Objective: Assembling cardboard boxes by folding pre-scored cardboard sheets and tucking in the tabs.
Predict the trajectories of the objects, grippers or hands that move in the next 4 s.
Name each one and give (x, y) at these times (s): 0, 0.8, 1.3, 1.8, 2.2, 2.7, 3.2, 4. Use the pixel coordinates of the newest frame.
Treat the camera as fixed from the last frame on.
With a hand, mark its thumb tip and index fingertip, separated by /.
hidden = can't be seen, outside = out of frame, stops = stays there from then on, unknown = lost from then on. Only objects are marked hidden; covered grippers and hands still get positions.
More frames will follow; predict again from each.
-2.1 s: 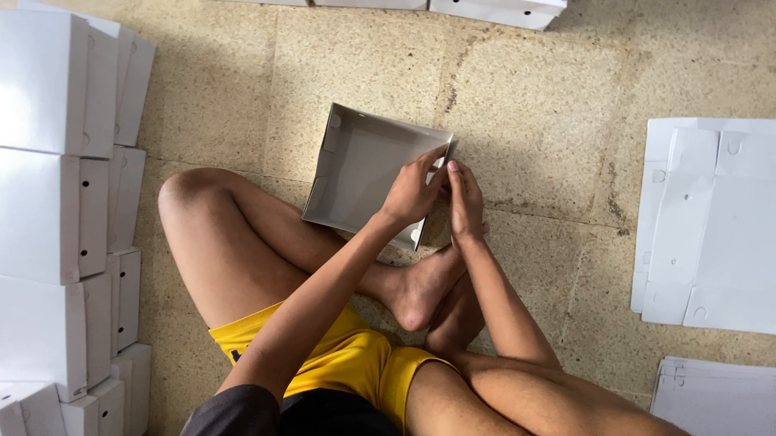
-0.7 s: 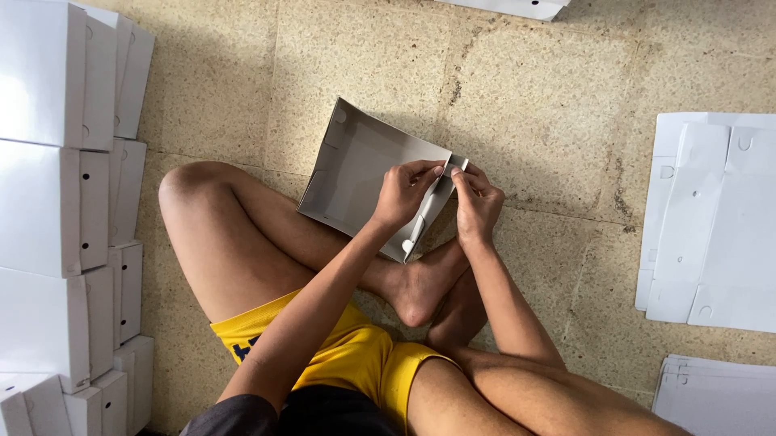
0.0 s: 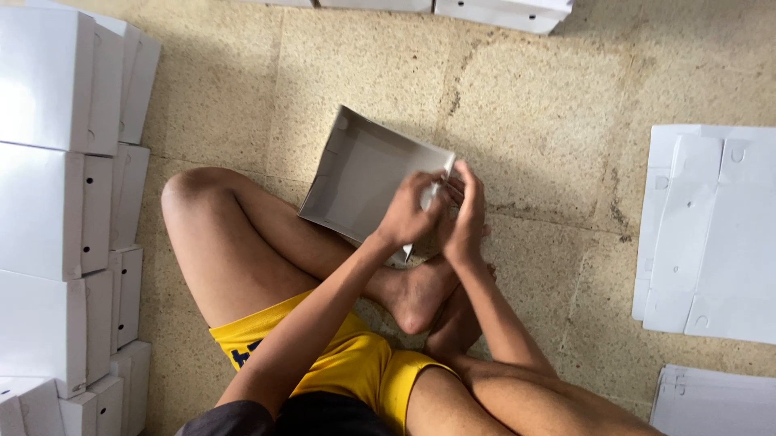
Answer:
deep cardboard box base: (373, 179) (392, 133) (393, 114) (390, 120) (356, 125) (394, 131) (376, 75) (389, 104)
left hand: (445, 194)/(444, 179) (347, 201)/(353, 193) (364, 184)/(348, 156) (353, 176)/(344, 156) (339, 160)/(303, 138) (364, 194)/(357, 152) (360, 159)/(323, 139) (366, 183)/(353, 162)
right hand: (445, 191)/(459, 162) (427, 197)/(439, 198) (418, 186)/(441, 153) (419, 185)/(440, 161) (446, 188)/(441, 183) (427, 184)/(435, 161) (451, 191)/(439, 193) (435, 197)/(477, 143)

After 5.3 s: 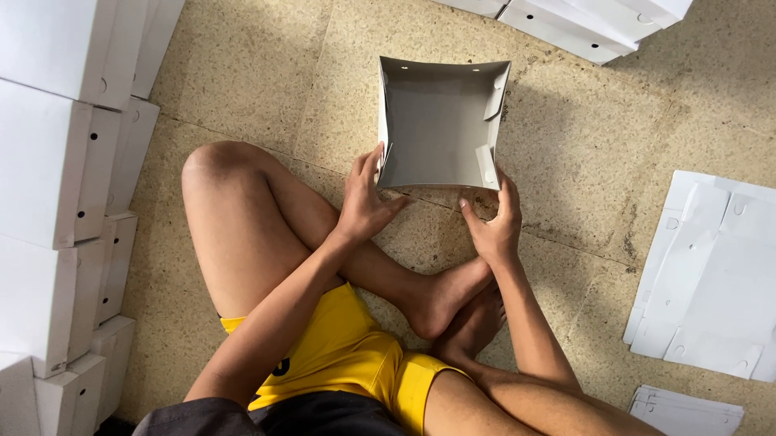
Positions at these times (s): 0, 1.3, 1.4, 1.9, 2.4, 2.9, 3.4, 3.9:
deep cardboard box base: (441, 124) (437, 130) (439, 121) (367, 89) (316, 58) (280, 13) (299, 55) (299, 55)
left hand: (414, 202)/(384, 141) (401, 193)/(378, 141) (407, 194)/(405, 150) (377, 167)/(367, 157) (381, 129)/(340, 124) (326, 89)/(325, 83) (358, 101)/(332, 51) (424, 176)/(450, 157)
right hand: (459, 201)/(492, 167) (457, 202)/(484, 178) (454, 207)/(481, 170) (461, 203)/(492, 163) (463, 200)/(493, 164) (465, 195)/(494, 162) (479, 197)/(503, 170) (585, 276)/(597, 263)

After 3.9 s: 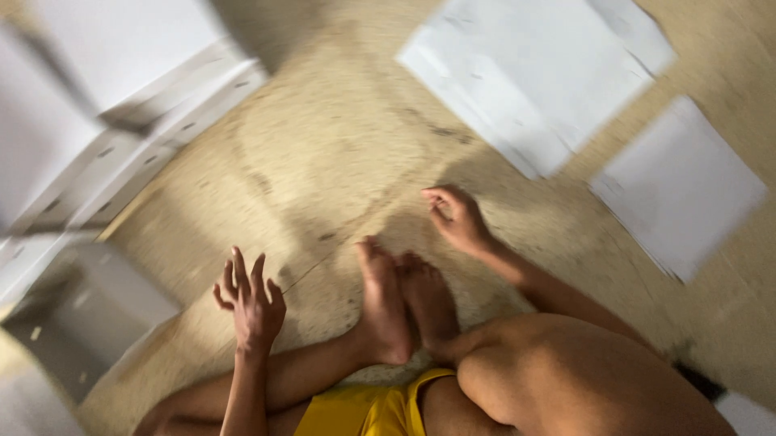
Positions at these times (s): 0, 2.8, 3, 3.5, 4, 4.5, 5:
shallow cardboard lid sheet: (679, 188) (449, 127) (304, 238) (293, 285) (275, 252) (268, 245) (273, 249)
left hand: (270, 283)/(263, 258) (298, 335)/(289, 319) (265, 342)/(257, 319) (314, 329)/(296, 310) (320, 317)/(324, 300) (292, 328)/(294, 323) (290, 317)/(296, 306)
right hand: (430, 206)/(423, 193) (499, 116)/(496, 99) (380, 198)/(381, 183) (358, 245)/(366, 233) (398, 221)/(368, 208) (377, 230)/(363, 222) (361, 245)/(372, 230)

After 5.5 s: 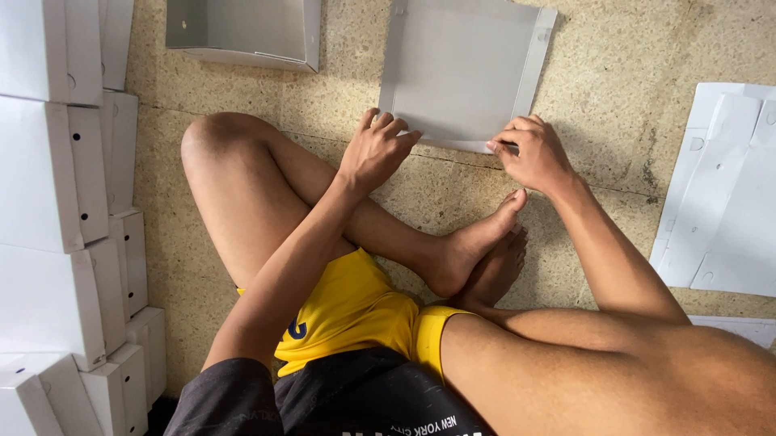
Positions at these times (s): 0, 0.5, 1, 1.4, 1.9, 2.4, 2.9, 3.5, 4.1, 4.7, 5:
shallow cardboard lid sheet: (463, 75) (468, 71) (458, 81) (467, 71) (449, 74) (451, 74) (459, 62) (480, 62) (492, 67) stops
left hand: (407, 140)/(417, 136) (413, 148)/(425, 146) (431, 181)/(439, 144) (439, 173)/(457, 157) (414, 159)/(416, 154) (415, 171)/(415, 164) (408, 150)/(413, 151) (398, 136)/(407, 126) (413, 126)/(414, 123) (408, 121)/(406, 110) (409, 116)/(411, 119)
right hand: (497, 143)/(497, 143) (485, 153)/(483, 152) (493, 169)/(482, 140) (502, 174)/(489, 143) (545, 132)/(521, 106) (528, 135)/(532, 113) (529, 133)/(531, 119) (538, 136)/(538, 133) (536, 141)/(536, 143) (530, 144)/(540, 124) (531, 144)/(533, 142)

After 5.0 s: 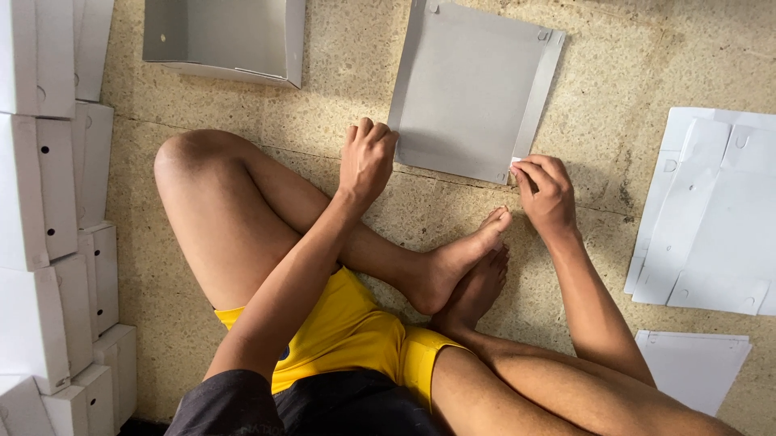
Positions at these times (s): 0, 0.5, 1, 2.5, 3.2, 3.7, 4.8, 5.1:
shallow cardboard lid sheet: (475, 92) (469, 90) (470, 88) (454, 115) (448, 97) (444, 107) (456, 105) (458, 101)
left hand: (392, 138)/(394, 142) (399, 172)/(393, 139) (405, 150)/(396, 142) (440, 191)/(446, 159) (446, 193)/(461, 177) (419, 205)/(434, 193) (415, 195)/(419, 186) (422, 180)/(417, 180)
right hand: (515, 170)/(517, 168) (498, 184)/(512, 168) (504, 169)/(515, 168) (506, 171)/(518, 161) (510, 152)/(500, 137) (528, 156)/(536, 158) (527, 162)/(531, 159) (500, 177)/(512, 152)

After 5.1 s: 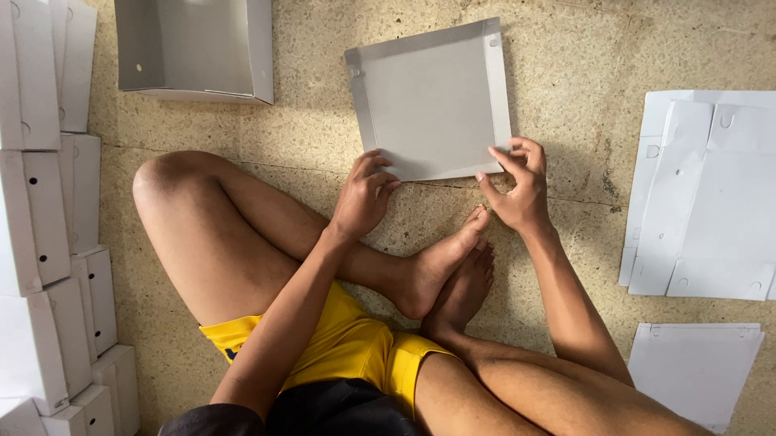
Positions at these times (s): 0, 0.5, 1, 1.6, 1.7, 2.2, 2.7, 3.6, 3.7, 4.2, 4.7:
shallow cardboard lid sheet: (429, 102) (434, 99) (442, 91) (441, 89) (442, 93) (437, 95) (450, 92) (444, 84) (444, 85) (437, 90) (434, 95)
left hand: (400, 183)/(396, 183) (400, 182)/(391, 179) (387, 169)/(366, 156) (386, 163)/(382, 142) (379, 159)/(354, 130) (373, 163)/(371, 140) (331, 149)/(345, 91) (385, 155)/(365, 130) (392, 164)/(376, 139) (384, 159)/(376, 142) (389, 164)/(379, 148)
right hand: (481, 174)/(490, 148) (485, 177)/(487, 155) (491, 167)/(505, 147) (484, 171)/(485, 153) (486, 173)/(492, 150) (481, 171)/(506, 139) (484, 160)/(504, 128) (475, 165)/(518, 126) (477, 164)/(499, 136) (471, 167)/(481, 150) (471, 172)/(481, 154)

